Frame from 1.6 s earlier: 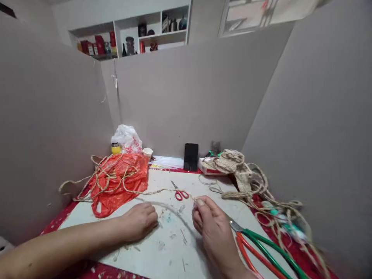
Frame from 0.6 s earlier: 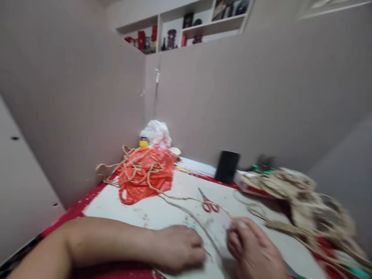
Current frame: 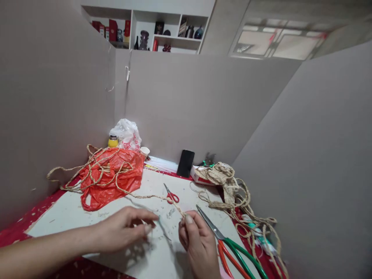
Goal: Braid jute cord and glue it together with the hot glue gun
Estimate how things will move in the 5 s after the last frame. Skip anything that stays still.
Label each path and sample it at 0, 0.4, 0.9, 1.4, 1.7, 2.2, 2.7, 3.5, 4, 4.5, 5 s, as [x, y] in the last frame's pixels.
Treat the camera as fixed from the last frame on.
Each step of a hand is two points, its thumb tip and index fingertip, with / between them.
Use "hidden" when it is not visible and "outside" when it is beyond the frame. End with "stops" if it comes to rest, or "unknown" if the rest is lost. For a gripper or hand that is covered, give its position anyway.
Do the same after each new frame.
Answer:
braided jute cord: [134, 196] [143, 191] [142, 188] [140, 190] [137, 188] stops
left hand: [150, 227]/[160, 218] [182, 217]/[187, 219] [180, 212]/[182, 213] [176, 205]/[171, 212] [175, 203]/[171, 211] [174, 206]/[176, 209] [171, 208]/[174, 208] [172, 212]/[168, 219] [179, 222]/[178, 228] [180, 229]/[194, 233] unknown
right hand: [186, 213]/[183, 227] [190, 213]/[182, 224] [184, 209]/[179, 223] [182, 207]/[176, 219] [183, 206]/[180, 215] [176, 204]/[171, 213] [176, 207]/[172, 215] [187, 199]/[188, 207] [182, 203]/[180, 212] [191, 203]/[189, 208] [190, 204]/[187, 209]

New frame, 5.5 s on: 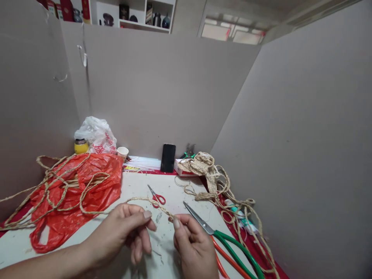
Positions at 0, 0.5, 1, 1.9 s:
braided jute cord: [105, 212] [89, 221] [87, 221] [85, 222]
left hand: [153, 213]/[155, 233] [154, 233]/[165, 232] [151, 233]/[160, 233] [148, 219]/[151, 224]
right hand: [173, 220]/[170, 228] [161, 228]/[162, 243] [160, 229]/[158, 242] [200, 208]/[194, 202]

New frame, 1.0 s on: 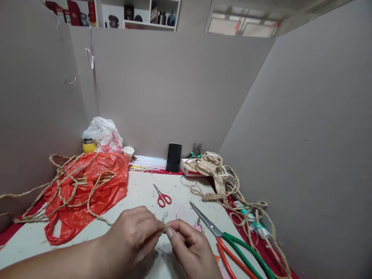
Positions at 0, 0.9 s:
left hand: [159, 231]/[168, 232] [156, 217]/[158, 222]
right hand: [167, 227]/[165, 240] [209, 208]/[202, 202]

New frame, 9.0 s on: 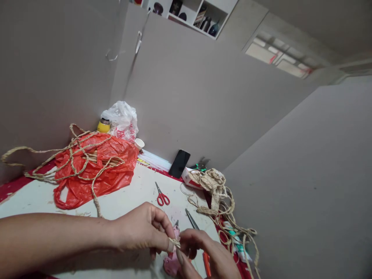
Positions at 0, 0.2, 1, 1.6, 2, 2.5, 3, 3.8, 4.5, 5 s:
braided jute cord: [96, 200] [97, 200] [98, 198] [103, 200] [99, 199] [100, 198] [101, 198] [104, 196] [99, 195] [100, 195]
left hand: [176, 251]/[174, 242] [176, 252]/[172, 243] [178, 244]/[175, 241] [174, 250]/[175, 257] [176, 233]/[173, 233] [175, 238]/[172, 238] [177, 242]/[173, 240] [169, 252]/[172, 252] [173, 220]/[168, 219] [174, 231]/[170, 229]

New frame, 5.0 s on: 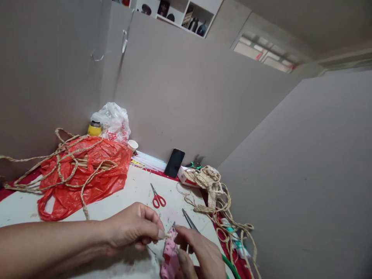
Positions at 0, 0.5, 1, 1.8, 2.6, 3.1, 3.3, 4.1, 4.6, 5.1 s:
braided jute cord: [84, 205] [87, 207] [77, 201] [70, 200] hidden hidden hidden hidden hidden hidden
left hand: [166, 238]/[163, 235] [166, 247]/[164, 245] [152, 216]/[151, 223] [149, 177]/[148, 164] [185, 213]/[169, 186] [171, 211]/[162, 181] [168, 197]/[162, 179] [176, 234]/[163, 221] [182, 257]/[162, 246] [189, 269]/[165, 259]

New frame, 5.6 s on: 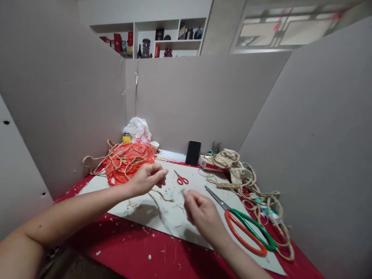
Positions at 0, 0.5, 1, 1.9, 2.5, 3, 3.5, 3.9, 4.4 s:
braided jute cord: [127, 176] [126, 172] [126, 167] [127, 172] [128, 174] [127, 171] [131, 170] [132, 175] [132, 175]
left hand: [169, 172]/[163, 183] [149, 186]/[151, 182] [151, 175]/[152, 174] unknown
right hand: [183, 193]/[189, 210] [135, 231]/[144, 205] [65, 253]/[81, 211] outside/[75, 229] [93, 253]/[88, 248] [179, 185]/[183, 191] [197, 185]/[199, 183] [210, 182]/[209, 185] [195, 167]/[197, 173]

